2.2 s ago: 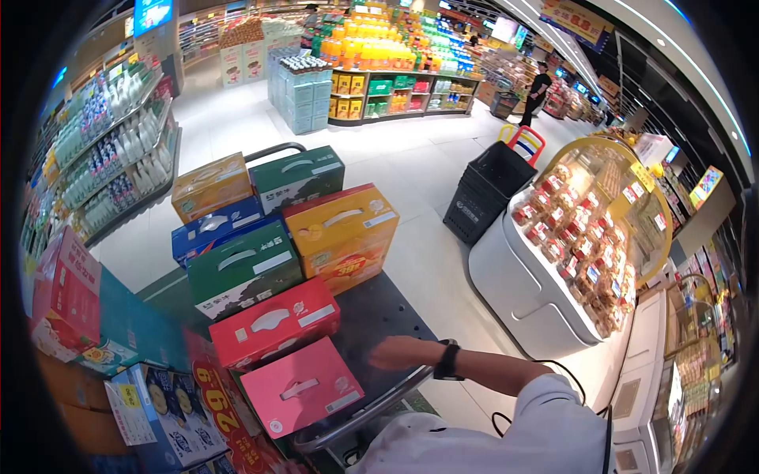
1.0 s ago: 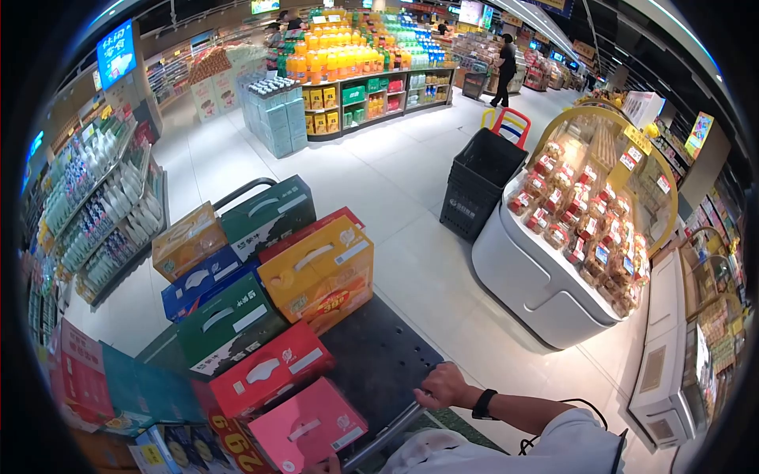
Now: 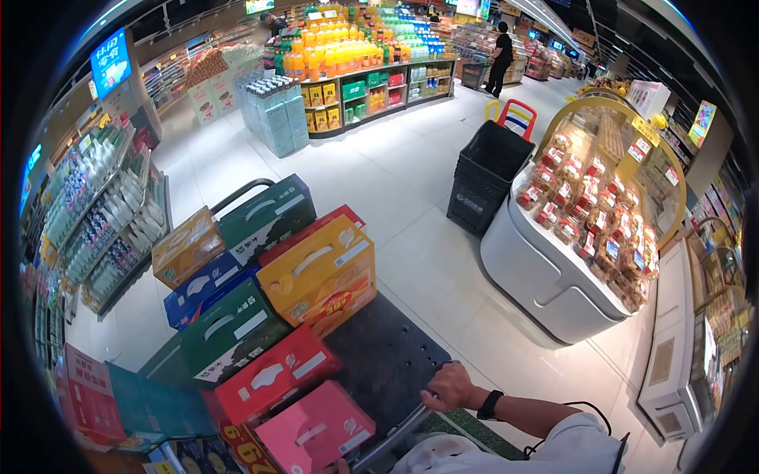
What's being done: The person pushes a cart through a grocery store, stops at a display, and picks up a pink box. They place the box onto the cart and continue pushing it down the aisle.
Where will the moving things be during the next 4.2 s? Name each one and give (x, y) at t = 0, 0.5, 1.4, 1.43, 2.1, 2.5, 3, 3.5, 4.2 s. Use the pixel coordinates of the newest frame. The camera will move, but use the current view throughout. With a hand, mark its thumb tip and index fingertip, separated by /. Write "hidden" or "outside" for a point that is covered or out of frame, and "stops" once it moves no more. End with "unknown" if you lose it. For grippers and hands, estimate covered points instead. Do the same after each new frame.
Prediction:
blue platform cart with metal handle: (370, 341) (369, 348) (370, 374) (370, 373) (379, 383) stops
left hand: (341, 462)/(339, 462) (342, 464)/(336, 459) (341, 462)/(337, 468) (342, 462)/(337, 468) (339, 462)/(333, 468) (337, 462)/(332, 467) (332, 464)/(332, 471) (328, 466)/(331, 472) (326, 466)/(329, 472)
right hand: (423, 394)/(441, 395) (424, 394)/(442, 395) (422, 387)/(435, 392) (422, 387)/(435, 391) (402, 404)/(427, 400) (398, 399)/(425, 399) stops

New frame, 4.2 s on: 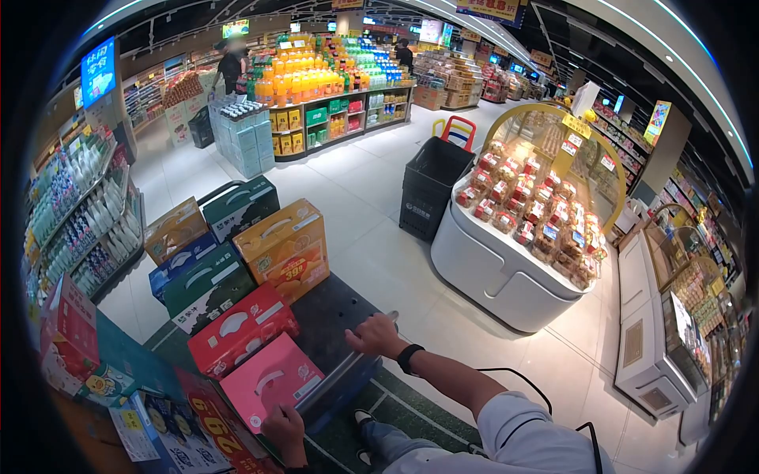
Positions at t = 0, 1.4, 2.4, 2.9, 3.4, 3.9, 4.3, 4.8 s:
blue platform cart with metal handle: (325, 315) (325, 313) (324, 314) (322, 315) (322, 315) (317, 319) (311, 325) (306, 326)

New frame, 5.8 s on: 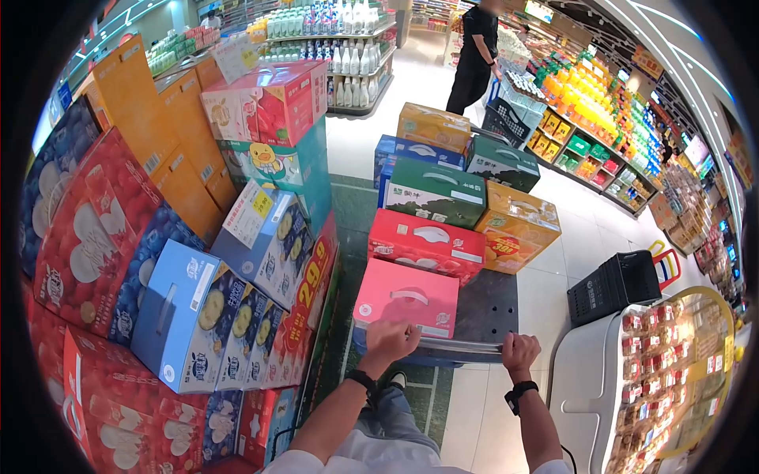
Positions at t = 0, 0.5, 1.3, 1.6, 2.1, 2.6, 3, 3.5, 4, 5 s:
blue platform cart with metal handle: (484, 296) (483, 294) (493, 291) (508, 287) (541, 278) (551, 267) (551, 251) (541, 236) (541, 226) (537, 192)
left hand: (414, 327)/(409, 332) (414, 327)/(408, 332) (425, 329)/(406, 340) (446, 331)/(425, 343) (494, 336)/(481, 348) (514, 330)/(505, 344) (529, 326)/(523, 338) (539, 324)/(537, 336) (550, 313)/(550, 323) (561, 261)/(565, 270)
right hand: (511, 333)/(511, 347) (510, 337)/(514, 348) (514, 335)/(519, 344) (528, 330)/(534, 338) (559, 307)/(562, 318) (571, 293)/(573, 303) (577, 285)/(582, 292) (581, 277)/(587, 281) (585, 258)/(591, 260) (571, 208)/(577, 210)

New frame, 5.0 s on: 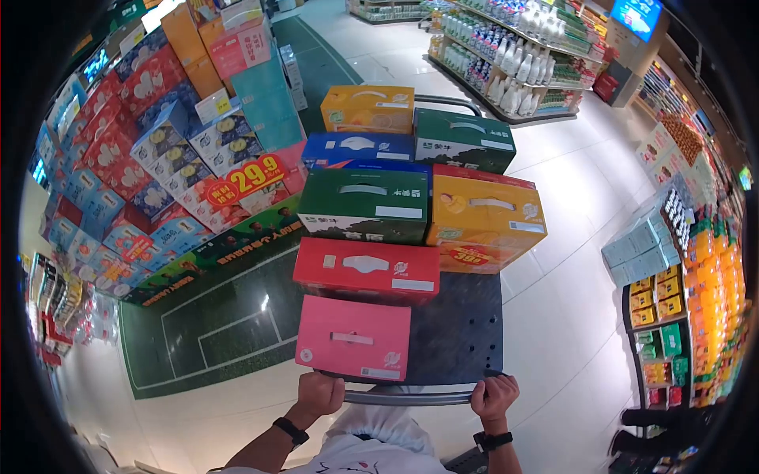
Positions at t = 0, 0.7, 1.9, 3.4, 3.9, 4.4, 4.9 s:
blue platform cart with metal handle: (457, 302) (473, 241) (464, 136) (438, 91) (422, 82) (409, 76) (405, 72)
left hand: (343, 382)/(334, 393) (379, 338)/(373, 351) (380, 199)/(379, 214) (395, 110)/(391, 118) (385, 87)/(381, 97) (381, 78)/(377, 86) (379, 76)/(374, 83)
right hand: (483, 381)/(489, 394) (516, 315)/(521, 328) (508, 164)/(517, 175) (468, 97)/(474, 104) (448, 78)/(453, 86) (437, 71)/(441, 78) (432, 67)/(435, 74)

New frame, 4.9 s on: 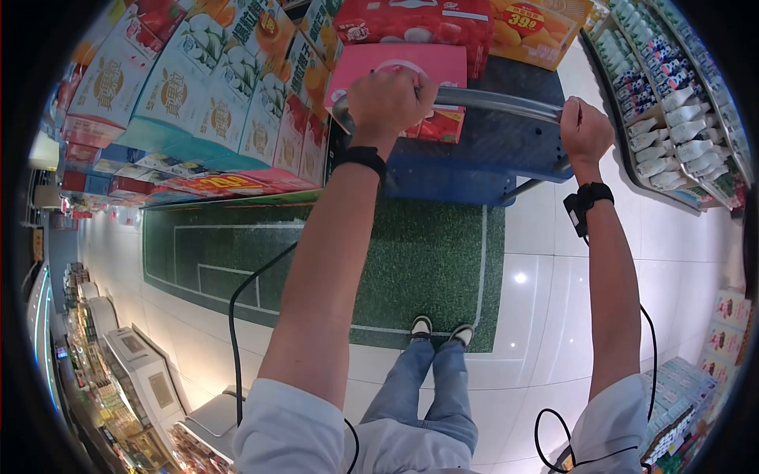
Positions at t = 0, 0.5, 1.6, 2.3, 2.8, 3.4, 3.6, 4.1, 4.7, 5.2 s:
blue platform cart with metal handle: (498, 81) (508, 46) (498, 1) outside outside outside outside outside stops
left hand: (422, 79)/(408, 90) (424, 43)/(413, 55) outside/(409, 5) outside outside outside outside outside outside outside
right hand: (570, 98)/(568, 112) (560, 63)/(561, 78) (532, 9)/(535, 21) outside outside outside outside outside outside outside

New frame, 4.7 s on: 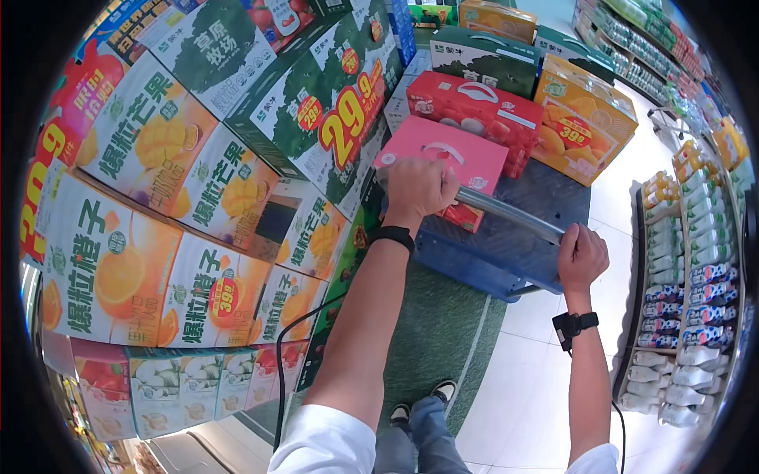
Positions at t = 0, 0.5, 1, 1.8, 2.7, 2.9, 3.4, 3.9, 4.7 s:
blue platform cart with metal handle: (534, 192) (528, 180) (523, 161) (522, 142) (520, 109) (520, 100) (523, 95) (535, 83) (537, 60)
left hand: (449, 174)/(437, 178) (460, 158)/(449, 162) (472, 136)/(463, 138) (491, 98)/(482, 103) (487, 92)/(479, 97) (488, 91)/(480, 94) (488, 87)/(480, 89) (487, 78)/(480, 79) (489, 53)/(483, 56)
right hand: (577, 224)/(572, 242) (580, 207)/(577, 222) (586, 181)/(583, 197) (591, 138)/(591, 149) (583, 131)/(584, 146) (581, 126)/(582, 143) (579, 123)/(579, 139) (576, 112)/(576, 126) (566, 84)/(567, 95)

